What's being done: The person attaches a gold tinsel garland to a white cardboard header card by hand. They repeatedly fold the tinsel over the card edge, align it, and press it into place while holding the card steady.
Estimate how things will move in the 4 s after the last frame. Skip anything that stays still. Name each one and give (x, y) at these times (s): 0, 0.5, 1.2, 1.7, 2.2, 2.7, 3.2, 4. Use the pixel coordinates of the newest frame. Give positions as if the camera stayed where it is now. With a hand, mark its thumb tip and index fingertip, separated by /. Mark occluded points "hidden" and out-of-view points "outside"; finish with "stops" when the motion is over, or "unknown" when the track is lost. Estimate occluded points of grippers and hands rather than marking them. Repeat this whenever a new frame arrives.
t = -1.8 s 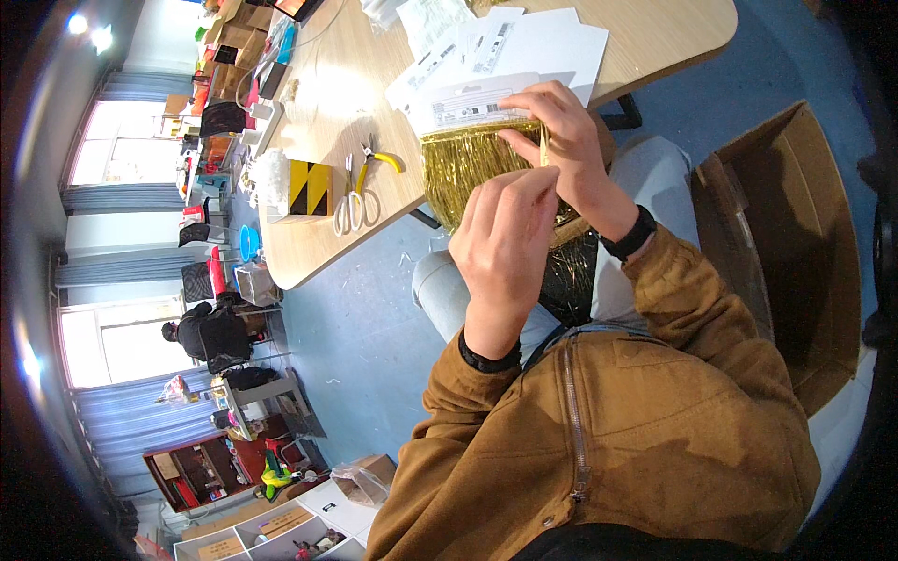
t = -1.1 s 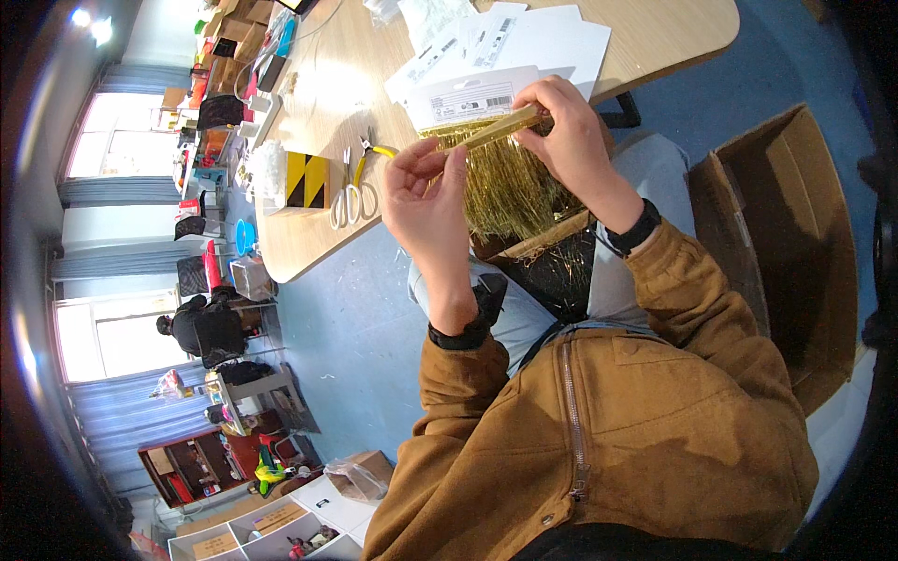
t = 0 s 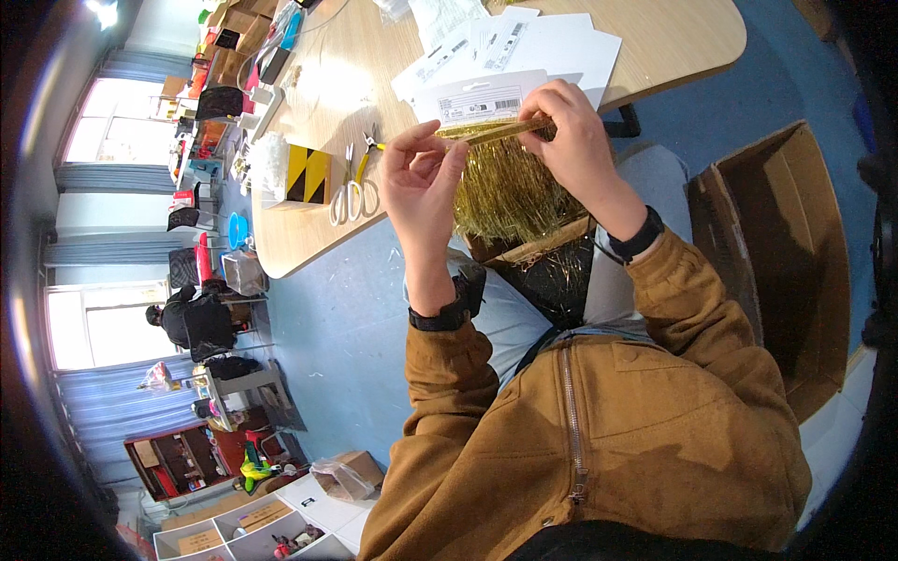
gold tinsel garland: (511, 182) (511, 183) (511, 183) (506, 181) (504, 180) (493, 184) (485, 191) (487, 189)
left hand: (463, 149)/(434, 126) (447, 136)/(429, 122) (448, 132)/(430, 118) (443, 134)/(423, 121) (442, 139)/(422, 131) (441, 140)/(424, 137) (437, 136)/(423, 135) (442, 140)/(431, 148)
right hand: (526, 130)/(531, 115) (518, 132)/(531, 115) (520, 131)/(535, 112) (522, 125)/(532, 109) (518, 128)/(524, 111) (486, 135)/(487, 110) (470, 144)/(452, 134) (478, 139)/(453, 134)

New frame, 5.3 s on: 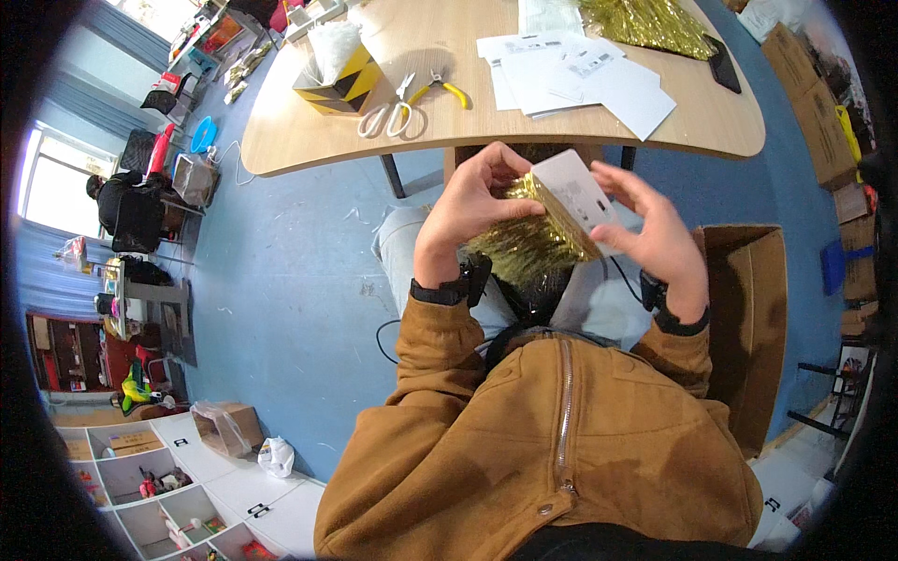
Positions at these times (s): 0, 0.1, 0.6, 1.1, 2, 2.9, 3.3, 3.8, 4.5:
gold tinsel garland: (530, 238) (520, 249) (516, 255) (507, 197) (516, 151) (531, 160) (535, 162) (522, 159) (515, 153)
white cardboard header card: (578, 199) (573, 217) (582, 220) (586, 170) (598, 162) (599, 193) stops
white zip tie: hidden hidden hidden hidden hidden (555, 127) (546, 133) (546, 134) (552, 153)
left hand: (540, 211)/(526, 174) (534, 227)/(526, 190) (545, 227)/(542, 191) (520, 124)/(501, 116) (299, 72)/(301, 70) (559, 129)/(560, 128) (556, 137)/(556, 132) (564, 145)/(561, 141) (570, 162)/(567, 152)
right hand: (596, 232)/(603, 165) (564, 255)/(571, 187) (545, 240)/(560, 195) (547, 154)/(554, 128) (575, 118)/(585, 100) (586, 147)/(589, 143) (586, 147)/(590, 148) stops

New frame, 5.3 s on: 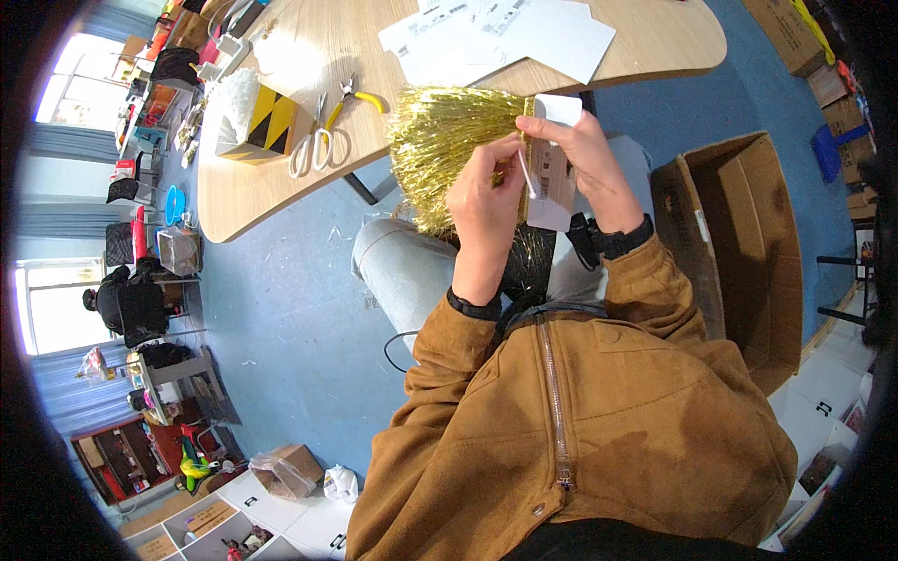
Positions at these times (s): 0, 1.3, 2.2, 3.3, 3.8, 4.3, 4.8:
gold tinsel garland: (452, 144) (475, 137) (550, 119) (677, 46) (678, 3) (581, 197) (549, 211)
white cardboard header card: (553, 165) (568, 170) (632, 179) (733, 67) (762, 22) (649, 203) (598, 219)
white zip tie: (525, 168) (505, 161) (575, 138) hidden hidden hidden hidden
left hand: (520, 151)/(510, 150) (512, 179)/(481, 153) (566, 145)/(556, 148) outside outside (575, 135)/(581, 141) (549, 188)/(546, 186)
right hand: (522, 122)/(526, 113) (527, 129)/(535, 112) (590, 134)/(605, 111) outside outside (604, 147)/(616, 131) (555, 169)/(576, 156)

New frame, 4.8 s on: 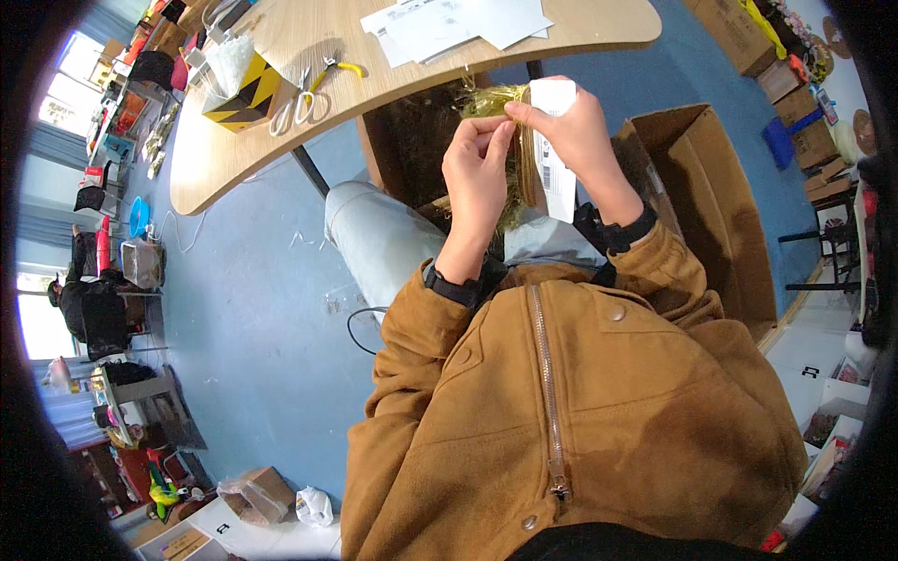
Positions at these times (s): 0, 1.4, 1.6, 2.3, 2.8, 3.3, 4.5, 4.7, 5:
gold tinsel garland: (508, 147) (555, 186) (562, 178) (562, 180) (565, 179) (562, 169) (531, 156) (519, 141) (521, 136)
white cardboard header card: (553, 151) (522, 172) (527, 167) (524, 167) (532, 166) (535, 148) (560, 152) (565, 162) (563, 168)
white zip tie: hidden (567, 148) (579, 137) (582, 142) (569, 136) (565, 122) hidden hidden (560, 136)
left hand: (507, 124)/(505, 127) (513, 141)/(515, 141) (522, 138)/(518, 138) (519, 137)/(516, 136) (527, 134)/(522, 133) (531, 118)/(527, 116) (547, 128)/(532, 124) (551, 136)/(534, 132) (555, 135)/(537, 132)
right hand: (511, 106)/(529, 102) (580, 152)/(580, 133) (586, 142)/(589, 136) (594, 151)/(598, 138) (584, 144)/(588, 132) (584, 140)/(581, 125) (568, 129)/(568, 113) (590, 127)/(593, 117) (569, 136)/(572, 134)

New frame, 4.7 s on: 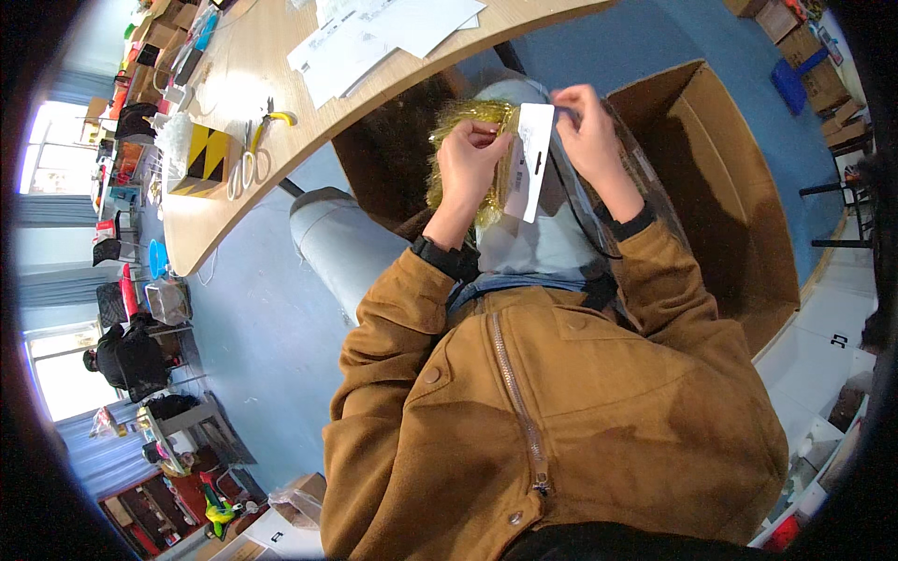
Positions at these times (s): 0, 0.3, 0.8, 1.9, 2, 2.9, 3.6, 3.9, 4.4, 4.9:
right hand: (554, 116)/(556, 103) (529, 133)/(532, 129) (529, 136)/(532, 128) (518, 129)/(526, 121) stops

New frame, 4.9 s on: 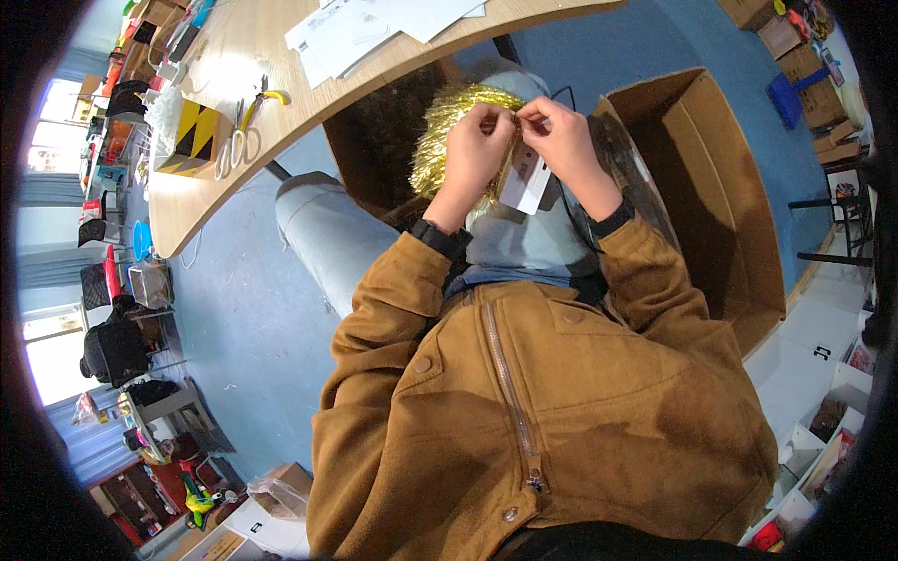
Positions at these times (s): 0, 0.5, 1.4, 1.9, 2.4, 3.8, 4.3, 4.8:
gold tinsel garland: (455, 136) (451, 132) (449, 137) (451, 139) (457, 138) (470, 135) (425, 137) (322, 159)
white cardboard header card: (529, 168) (529, 166) (528, 167) (528, 168) (533, 163) (539, 158) (484, 92) (401, 135)
white zip tie: (515, 116) (517, 110) (513, 110) (513, 115) (504, 114) (492, 120) (409, 105) (328, 149)
left hand: (509, 116)/(502, 116) (511, 105)/(506, 115) (496, 97)/(495, 116) (499, 104)/(499, 113) (496, 103)/(495, 111) (486, 106)/(483, 114) (380, 101)/(397, 108) (302, 151)/(315, 154)
right hand: (522, 124)/(525, 113) (523, 122)/(524, 111) (520, 118)/(522, 111) (521, 119)/(527, 115) (527, 115)/(533, 112) (564, 116)/(564, 114) (455, 87)/(457, 69) (358, 140)/(360, 115)

